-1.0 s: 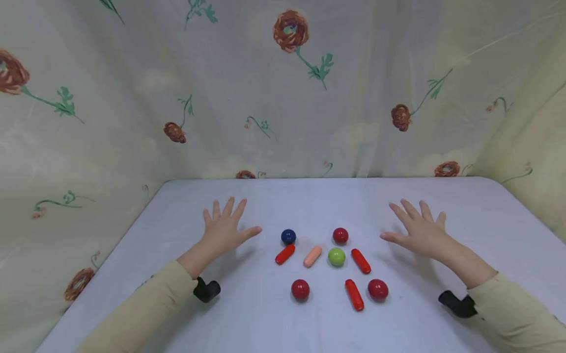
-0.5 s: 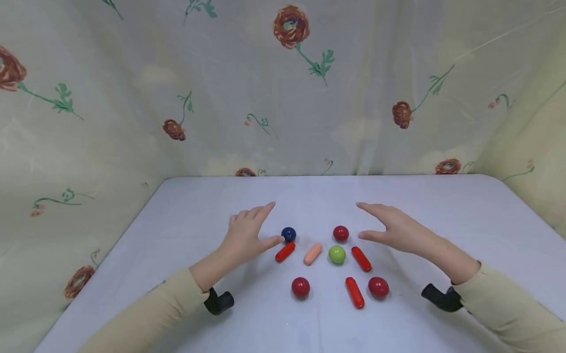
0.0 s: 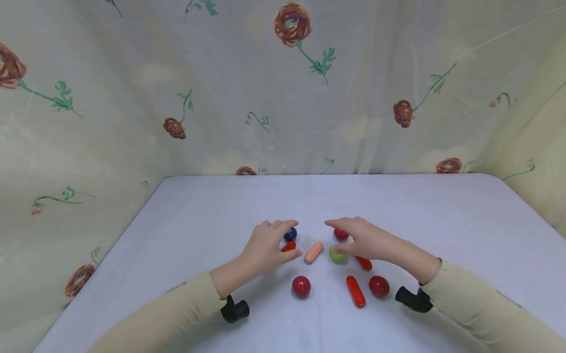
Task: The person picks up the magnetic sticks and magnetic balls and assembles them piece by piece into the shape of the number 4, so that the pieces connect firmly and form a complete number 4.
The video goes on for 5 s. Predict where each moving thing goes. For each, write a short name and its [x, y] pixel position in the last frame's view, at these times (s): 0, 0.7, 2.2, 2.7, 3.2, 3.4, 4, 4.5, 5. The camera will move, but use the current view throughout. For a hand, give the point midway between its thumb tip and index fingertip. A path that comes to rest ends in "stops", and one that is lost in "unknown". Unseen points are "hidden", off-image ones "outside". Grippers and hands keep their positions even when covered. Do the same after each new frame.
blue magnetic ball: [290, 233] [290, 233] [290, 233] [290, 233] [290, 233] [290, 233] [290, 233] [293, 231] [294, 245]
left hand: [304, 235] [314, 249] [310, 259] [313, 259] [301, 250] [290, 243] [297, 226] [302, 228] [302, 242]
right hand: [332, 234] [325, 251] [328, 256] [332, 258] stops

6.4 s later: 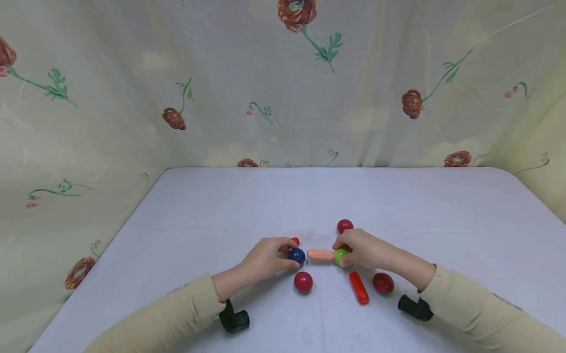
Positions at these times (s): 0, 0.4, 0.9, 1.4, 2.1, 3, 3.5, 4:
green magnetic ball: [341, 256] [340, 257] [341, 257] [338, 248] [336, 241] [311, 225] stops
peach magnetic stick: [321, 255] [320, 257] [320, 257] [320, 253] [323, 251] [312, 241] stops
blue magnetic ball: [297, 257] [298, 257] [298, 257] [299, 258] [306, 263] [308, 260] stops
red magnetic stick: [359, 287] [359, 287] [359, 287] [359, 287] [359, 287] [357, 287] [349, 280] [347, 277]
right hand: [338, 253] [337, 254] [337, 253] [338, 243] [343, 236] [350, 284] [345, 275] [344, 272]

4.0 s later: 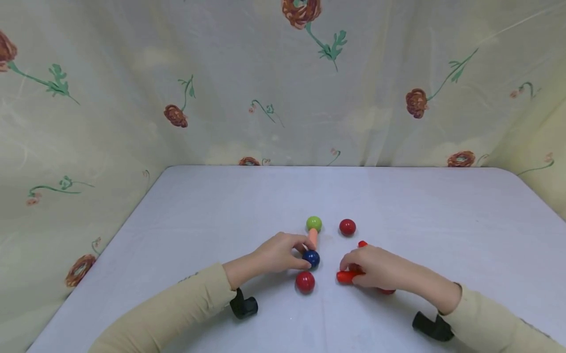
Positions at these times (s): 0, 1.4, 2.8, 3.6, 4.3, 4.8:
red magnetic stick: [349, 277] [335, 262] stops
red magnetic ball: [386, 288] [386, 288] [386, 288] [385, 284] [362, 267] [357, 265]
right hand: [347, 272] [334, 255] [373, 254] [380, 274] [361, 260] [355, 260]

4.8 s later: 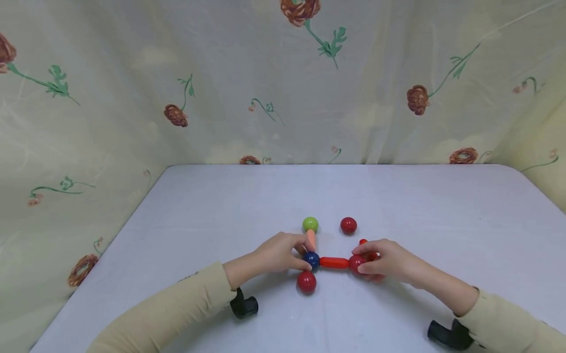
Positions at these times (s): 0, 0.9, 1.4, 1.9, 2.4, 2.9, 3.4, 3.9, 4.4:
red magnetic stick: [365, 245] [365, 245] [365, 245] [370, 251] [369, 251] [365, 243] [359, 242] [355, 242] [350, 241]
right hand: [356, 258] [354, 256] [371, 235] [368, 242] [365, 245] [361, 237] [358, 236] [355, 235] [353, 237]

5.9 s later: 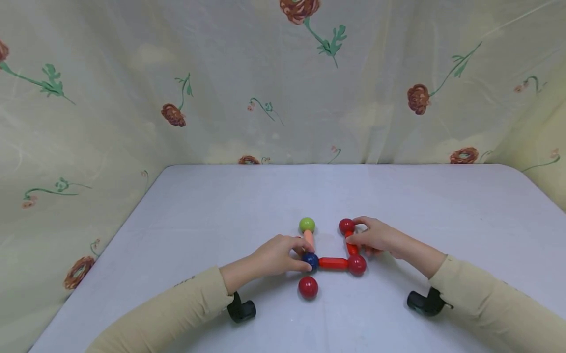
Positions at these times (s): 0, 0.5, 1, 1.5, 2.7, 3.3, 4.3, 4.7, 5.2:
red magnetic stick: hidden hidden [297, 239] [293, 243] [311, 244] [344, 278] [356, 285] [358, 287] [361, 288]
left hand: [316, 257] [316, 257] [306, 236] [299, 238] [316, 238] [348, 269] [360, 281] [360, 281] [365, 287]
right hand: [351, 229] [357, 230] [358, 241] [354, 241] [353, 241] [353, 240] [353, 240] [353, 242] [353, 246]

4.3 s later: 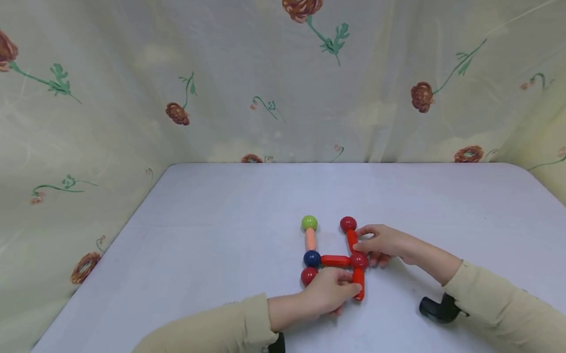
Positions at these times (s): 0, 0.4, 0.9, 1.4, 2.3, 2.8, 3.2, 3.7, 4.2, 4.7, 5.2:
red magnetic ball: [309, 277] [309, 277] [309, 277] [309, 277] [306, 279] [305, 280] [322, 299] [351, 313] [357, 316] stops
left hand: [362, 279] [362, 279] [367, 286] [366, 285] [341, 279] [315, 274] [331, 294] [356, 306] [360, 309] [362, 309] [366, 309]
right hand: [356, 238] [355, 241] [356, 244] [355, 245] [356, 246] [358, 245] [359, 246] [360, 252] [359, 258] stops

